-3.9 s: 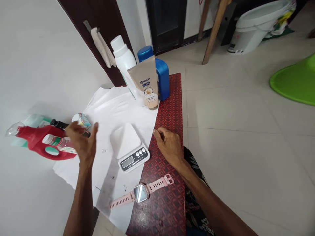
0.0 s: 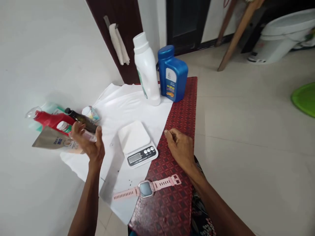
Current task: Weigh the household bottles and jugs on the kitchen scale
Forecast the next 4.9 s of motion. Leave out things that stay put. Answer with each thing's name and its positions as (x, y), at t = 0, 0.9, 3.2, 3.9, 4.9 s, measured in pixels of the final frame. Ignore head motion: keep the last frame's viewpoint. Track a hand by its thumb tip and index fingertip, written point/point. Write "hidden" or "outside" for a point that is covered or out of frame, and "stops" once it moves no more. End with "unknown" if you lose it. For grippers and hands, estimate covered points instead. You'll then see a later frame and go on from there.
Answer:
white detergent jug: (147, 71) (158, 62) (110, 115) (92, 105) (91, 102)
left hand: (99, 128)/(78, 124) (168, 69)/(158, 76) (87, 137)/(96, 135) (83, 107)/(84, 115) (121, 87)/(99, 82)
right hand: (165, 131)/(169, 140) (168, 129)/(170, 139) (164, 132)/(169, 142) (164, 132)/(169, 142) (165, 130)/(163, 137)

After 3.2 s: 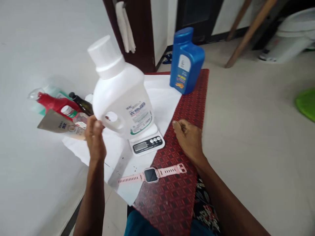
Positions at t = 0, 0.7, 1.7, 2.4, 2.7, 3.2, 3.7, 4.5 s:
white detergent jug: (121, 98) (99, 88) (95, 84) stops
blue plastic bottle: (187, 64) (187, 64) (187, 64) (177, 62) (163, 69) (133, 104) stops
left hand: (97, 119)/(104, 120) (90, 88)/(90, 99) (132, 69)/(107, 63) (183, 62)/(171, 55) (160, 70)/(150, 68) (130, 110)/(122, 101) (131, 118)/(118, 99) (138, 115)/(126, 109)
right hand: (173, 122)/(176, 131) (172, 121)/(176, 131) (173, 120)/(170, 127) (174, 120)/(170, 125) (174, 119)/(171, 126) (174, 120)/(175, 129) (174, 120)/(178, 129) (173, 121)/(176, 132)

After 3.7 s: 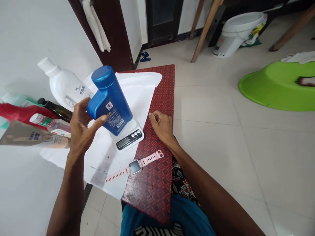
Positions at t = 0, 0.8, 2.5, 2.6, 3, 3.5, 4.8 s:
blue plastic bottle: (110, 104) (111, 103) (80, 115) stops
clear bottle with white cap and green label: (53, 125) (53, 125) (55, 126) (56, 126) (55, 121) (53, 148) (153, 64)
left hand: (106, 117)/(92, 101) (115, 113)/(103, 109) (72, 128)/(48, 129) (71, 127)/(49, 128) (72, 123)/(54, 126) (66, 142)/(49, 149) (98, 128)/(99, 123)

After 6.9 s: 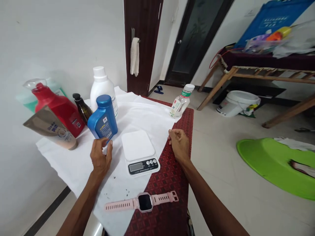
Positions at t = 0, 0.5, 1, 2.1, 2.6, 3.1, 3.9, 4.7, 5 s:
white detergent jug: (103, 90) (103, 90) (103, 90) (103, 90) (103, 90) (103, 90) (107, 98) (95, 115) (119, 118)
blue plastic bottle: (103, 119) (103, 119) hidden (147, 127) (169, 106) (174, 97) stops
left hand: (110, 141)/(107, 140) (106, 119)/(91, 118) unknown

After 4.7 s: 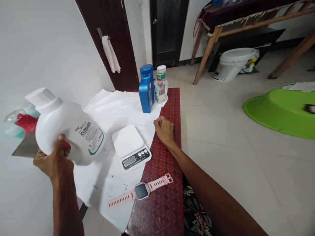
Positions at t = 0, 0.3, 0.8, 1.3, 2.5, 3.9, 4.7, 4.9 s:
beige conditioner tube: (27, 147) (27, 147) (27, 147) (27, 147) hidden (43, 149) (98, 125) (111, 123)
white detergent jug: (69, 130) (87, 127) (110, 119) (108, 119) (168, 90) (163, 88) stops
left hand: (64, 134)/(60, 147) (78, 135)/(73, 151) (104, 129)/(98, 142) (95, 138)/(86, 131) (169, 83)/(158, 93) (59, 147)/(44, 153) (115, 128)/(110, 128) (124, 127)/(119, 126)
right hand: (155, 121)/(156, 124) (155, 121)/(156, 123) (155, 121)/(156, 123) (155, 120)/(156, 123) (166, 136)/(166, 142) (160, 140)/(164, 143) (164, 137)/(167, 144) (164, 137)/(167, 144)

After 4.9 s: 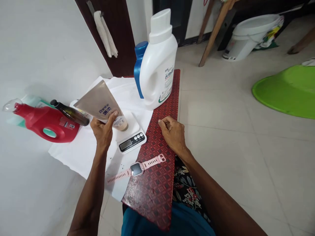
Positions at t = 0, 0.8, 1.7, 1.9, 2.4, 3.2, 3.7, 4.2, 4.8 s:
beige conditioner tube: (102, 108) (96, 93) (127, 69) (128, 72) stops
dark olive pump bottle: (72, 113) (72, 113) (72, 113) (72, 113) (71, 114) (100, 112) (113, 112) (114, 109) (133, 87)
left hand: (116, 111)/(113, 110) (109, 105)/(105, 105) (135, 82)/(126, 77) (117, 93)/(104, 84) (82, 112)/(67, 113) (110, 116)/(102, 111) (126, 121)/(114, 110) (124, 117)/(113, 111) (137, 93)/(129, 88)

